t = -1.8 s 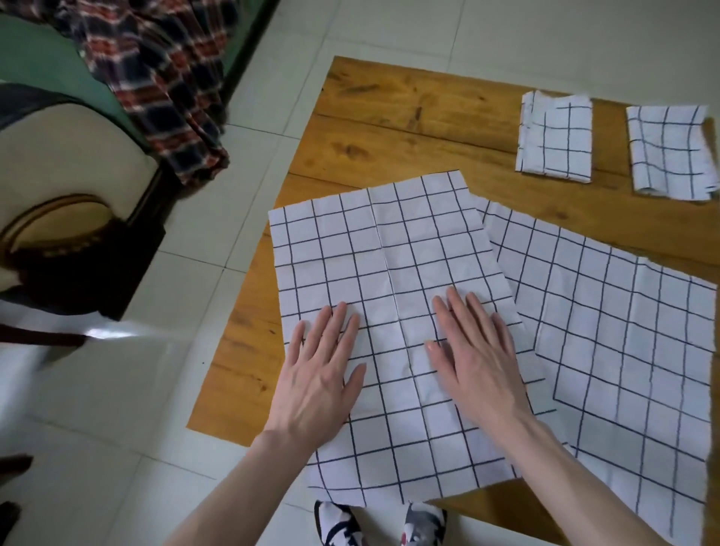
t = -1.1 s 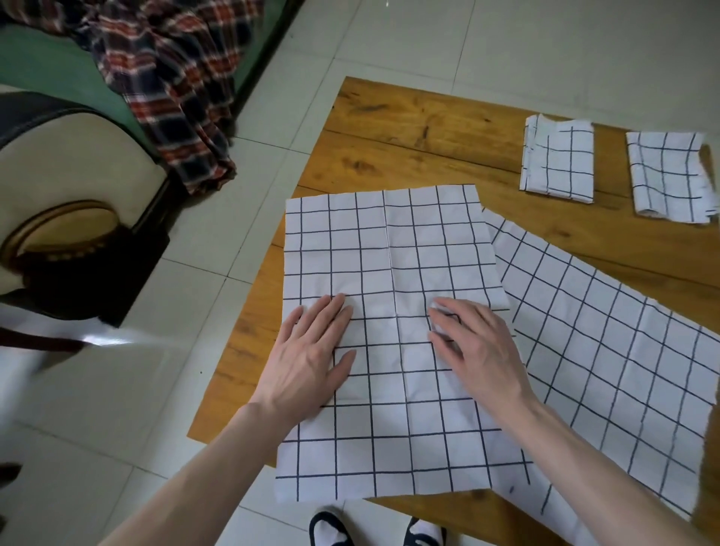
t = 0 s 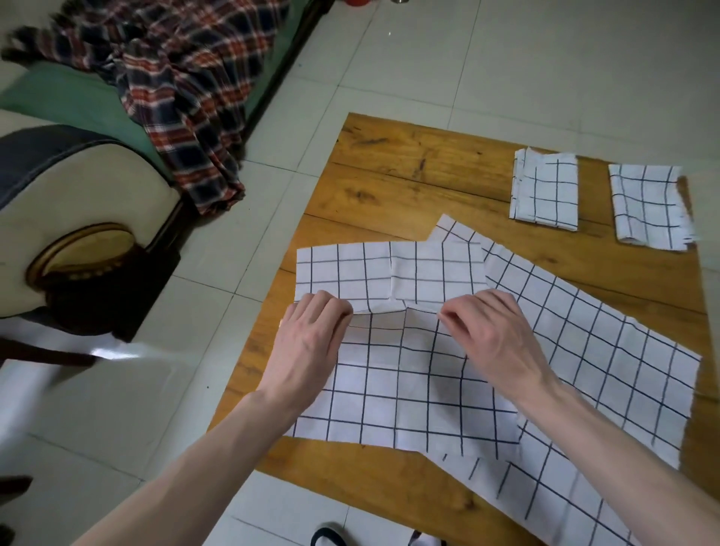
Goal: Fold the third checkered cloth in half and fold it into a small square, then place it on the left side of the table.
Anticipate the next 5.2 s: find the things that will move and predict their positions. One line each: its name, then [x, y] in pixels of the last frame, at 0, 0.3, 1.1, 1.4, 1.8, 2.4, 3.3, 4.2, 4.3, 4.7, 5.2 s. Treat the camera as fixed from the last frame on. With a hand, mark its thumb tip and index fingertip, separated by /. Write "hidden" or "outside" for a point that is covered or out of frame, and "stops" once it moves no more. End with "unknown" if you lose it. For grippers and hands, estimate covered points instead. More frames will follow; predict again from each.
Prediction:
white checkered cloth: [399, 326] [402, 322] [459, 262] [436, 302] [432, 324] [430, 325] [432, 328] [432, 328] [432, 328] [433, 328] [441, 324]
left hand: [343, 313]/[345, 317] [346, 304]/[347, 303] [359, 260]/[368, 247] [341, 344]/[369, 334] [322, 389]/[359, 370] [351, 400]/[357, 370] [385, 424]/[378, 373] [436, 421]/[429, 376] [441, 420]/[431, 374] stops
right hand: [449, 311]/[452, 315] [467, 312]/[457, 296] [578, 287]/[571, 280] [554, 370]/[536, 345] [559, 417]/[536, 376] [553, 418]/[554, 376] [472, 436]/[493, 388] [526, 387]/[562, 370] [524, 382]/[562, 372] [518, 382]/[544, 385] [528, 369]/[527, 394]

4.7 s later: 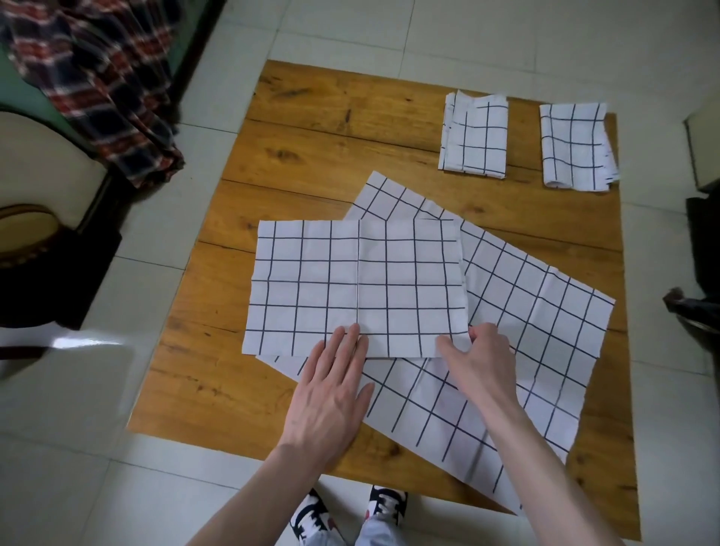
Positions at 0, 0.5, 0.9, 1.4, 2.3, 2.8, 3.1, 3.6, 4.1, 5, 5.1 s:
white checkered cloth: [358, 289] [355, 286] [317, 278] [295, 284] [295, 288] [305, 291] [328, 261] [317, 267] [327, 271] stops
left hand: [367, 381]/[357, 336] [367, 380]/[359, 337] [295, 362]/[283, 325] [259, 363]/[254, 323] [245, 362]/[247, 327] [257, 351]/[248, 319] [277, 346]/[267, 311] [293, 351]/[291, 312] [281, 344]/[286, 308] [269, 349]/[273, 308] [270, 349]/[275, 308]
right hand: [440, 334]/[468, 335] [443, 322]/[440, 345] [366, 309]/[373, 271] [263, 337]/[269, 309] [341, 281]/[356, 256] [348, 263]/[350, 270] [357, 298]/[359, 299] [344, 323]/[339, 330] [287, 353]/[310, 310] [357, 361]/[387, 321] [358, 359]/[387, 319]

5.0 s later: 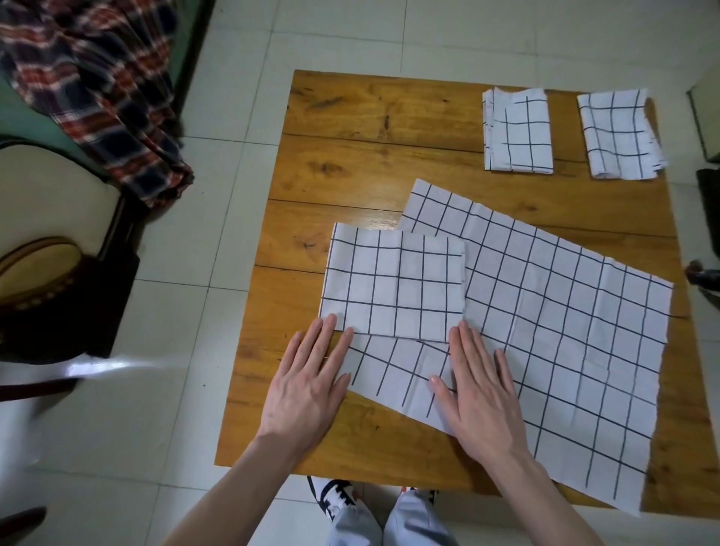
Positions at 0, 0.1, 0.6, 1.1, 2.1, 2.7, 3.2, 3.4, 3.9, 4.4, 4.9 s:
white checkered cloth: [395, 284] [395, 284] [395, 284] [398, 283] [365, 265] [358, 269] [356, 269] [356, 275] stops
left hand: [346, 369]/[343, 327] [347, 368]/[344, 327] [400, 342]/[392, 307] [400, 343]/[393, 311] [342, 338]/[336, 303] [324, 332]/[325, 291] [327, 342]/[333, 312] [328, 339]/[331, 310] [311, 310]/[304, 286] [343, 331]/[335, 289] [335, 354]/[329, 309]
right hand: [436, 373]/[458, 329] [438, 371]/[458, 328] [460, 334]/[481, 312] [442, 319]/[463, 318] [370, 306]/[373, 273] [330, 308]/[334, 276] [341, 293]/[342, 267] [386, 254]/[408, 230] [397, 273]/[402, 267] [400, 294]/[411, 281] [328, 351]/[343, 303]

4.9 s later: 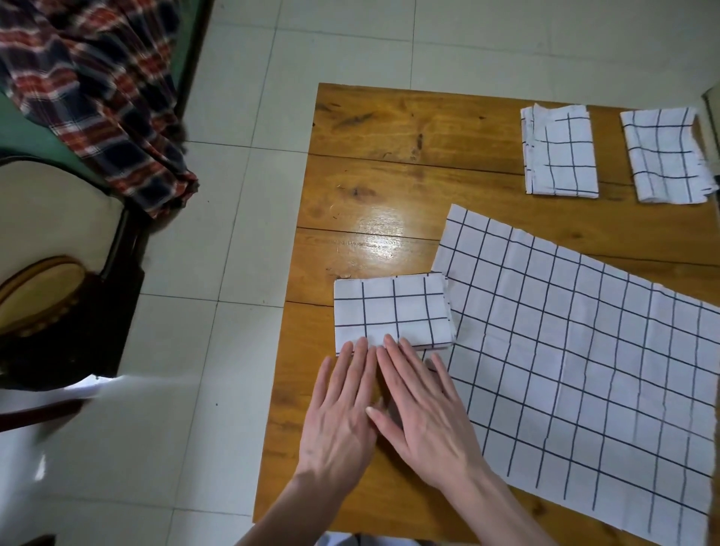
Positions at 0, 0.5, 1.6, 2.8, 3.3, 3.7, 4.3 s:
white checkered cloth: [393, 314] [393, 314] [393, 314] [400, 311] [414, 296] [321, 227] hidden
left hand: [376, 397]/[369, 350] [372, 394]/[367, 350] [371, 331]/[357, 300] [371, 307]/[344, 291] [372, 301]/[360, 280] [108, 191]/[176, 198] unknown
right hand: [373, 401]/[386, 346] [393, 399]/[409, 347] [401, 350]/[407, 310] [422, 313]/[449, 301] [457, 297]/[468, 294] [438, 239]/[454, 191] unknown

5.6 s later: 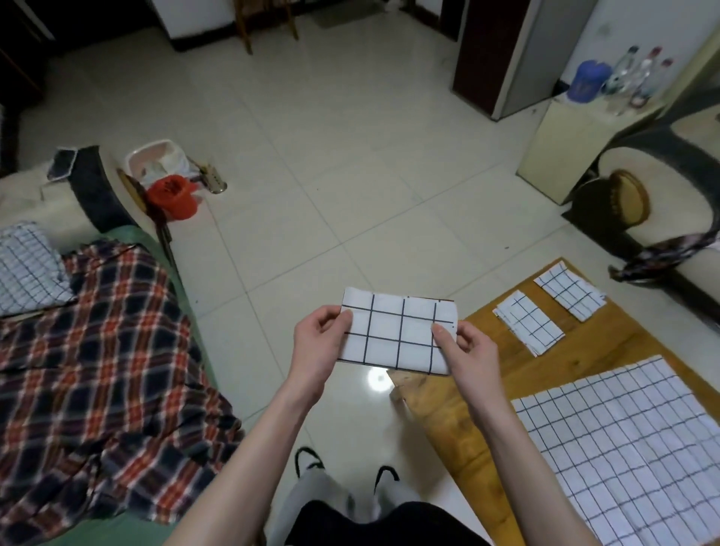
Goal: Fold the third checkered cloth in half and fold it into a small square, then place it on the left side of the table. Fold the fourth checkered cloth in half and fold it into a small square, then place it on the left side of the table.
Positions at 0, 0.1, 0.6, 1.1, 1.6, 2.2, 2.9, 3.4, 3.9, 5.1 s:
white checkered cloth: [397, 332] [395, 310] [380, 211] [412, 178] [487, 178] [574, 213] [560, 289] [505, 330] [489, 348] [484, 349]
left hand: [347, 315]/[354, 320] [348, 294]/[354, 300] [349, 193]/[352, 199] [388, 163]/[388, 168] [473, 150]/[467, 159] [566, 187]/[563, 196] [556, 261]/[557, 268] [502, 304]/[502, 308] [484, 324]/[486, 326] [529, 301]/[539, 312]
right hand: [436, 323]/[434, 339] [433, 303]/[427, 309] [406, 201]/[412, 228] [439, 175]/[439, 185] [516, 184]/[530, 202] [618, 233]/[609, 231] [582, 308]/[584, 312] [510, 348]/[498, 339] [499, 372]/[495, 369] [513, 324]/[521, 350]

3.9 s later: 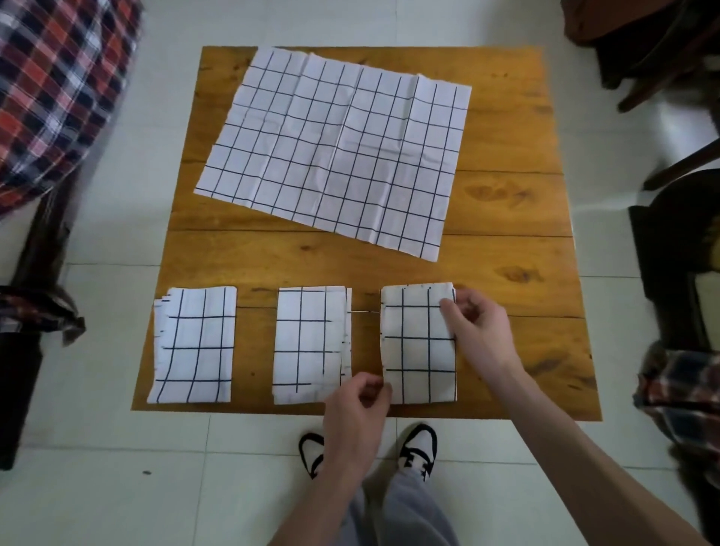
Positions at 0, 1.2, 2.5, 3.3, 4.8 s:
left hand: [391, 386]/[390, 380] [395, 368]/[376, 331] unknown
right hand: [443, 299]/[440, 307] [500, 341]/[506, 282] unknown

